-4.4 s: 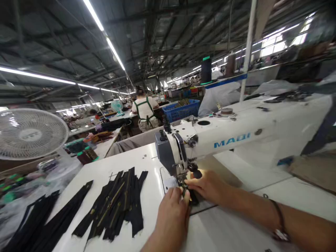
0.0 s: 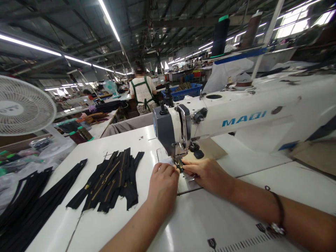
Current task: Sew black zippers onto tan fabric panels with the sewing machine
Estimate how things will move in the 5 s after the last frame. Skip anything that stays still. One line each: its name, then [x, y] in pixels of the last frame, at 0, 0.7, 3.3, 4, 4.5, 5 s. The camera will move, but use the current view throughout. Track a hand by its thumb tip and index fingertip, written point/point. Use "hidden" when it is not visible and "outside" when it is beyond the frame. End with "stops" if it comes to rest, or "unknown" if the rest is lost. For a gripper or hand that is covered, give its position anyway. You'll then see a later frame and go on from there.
tan fabric panel: [209, 150] [207, 148] [215, 185] [233, 220] [223, 205] [222, 204]
black zipper with brass teeth: [180, 165] [179, 165] [202, 166] [194, 177] [190, 172] [188, 169]
metal thread snips: [191, 178] [190, 172] hidden [199, 174] [200, 168] [195, 171]
left hand: [178, 174]/[179, 176] [177, 171]/[179, 173] [188, 197]/[185, 177] [187, 193]/[184, 179] [179, 177]/[183, 177] [179, 187]/[180, 173]
right hand: [190, 171]/[183, 174] [189, 167]/[184, 172] outside [205, 177]/[204, 181] [197, 174]/[201, 174] [199, 168]/[198, 172]

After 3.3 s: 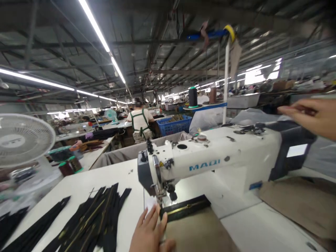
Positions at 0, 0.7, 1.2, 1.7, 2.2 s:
tan fabric panel: [197, 232] outside outside outside [195, 187]
black zipper with brass teeth: [185, 208] [176, 222] [174, 215] [171, 212] [193, 190]
metal thread snips: hidden [182, 218] [183, 211] [178, 215] [188, 216]
left hand: [171, 249]/[168, 221] [169, 242]/[166, 224] [163, 222]/[167, 222] [161, 234]/[162, 217] [218, 236]/[211, 221]
right hand: [276, 115]/[284, 122] [186, 222]/[186, 226] [180, 218]/[184, 218] [181, 210]/[181, 215] [190, 206]/[186, 210]

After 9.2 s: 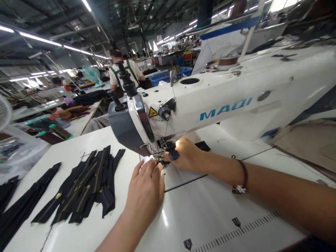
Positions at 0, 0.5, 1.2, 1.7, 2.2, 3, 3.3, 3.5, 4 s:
tan fabric panel: [191, 138] [191, 138] [190, 137] [209, 166] [207, 163] [188, 167] [167, 176] [170, 180] [204, 174]
black zipper with brass teeth: [171, 161] [174, 158] [177, 161] [176, 202] [173, 196] [166, 187] [164, 172] [165, 174] [164, 185]
metal thread snips: hidden hidden hidden [169, 187] [167, 180] [174, 198] [181, 204] [185, 208] [195, 217]
left hand: [161, 173]/[163, 166] [162, 174]/[163, 166] [154, 178]/[161, 170] [159, 182]/[164, 173] [157, 178]/[162, 172] [166, 200]/[164, 192] [159, 179]/[156, 181] [158, 178]/[155, 181] [173, 224]/[179, 224]
right hand: [165, 156]/[170, 159] [164, 155]/[171, 159] [180, 152]/[180, 157] [178, 186]/[160, 174] [173, 179]/[159, 169] [171, 182]/[177, 194] [175, 184]/[172, 181] [182, 175]/[177, 182] [185, 220]/[176, 211]

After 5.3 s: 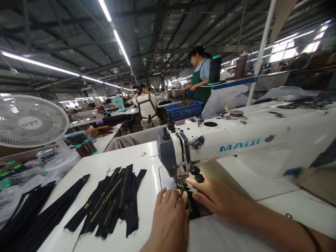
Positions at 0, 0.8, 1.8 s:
tan fabric panel: [220, 178] [218, 178] [213, 172]
black zipper with brass teeth: [190, 199] [189, 199] [181, 186]
left hand: [183, 211]/[189, 197] [184, 210]/[190, 198] [179, 190]/[181, 195]

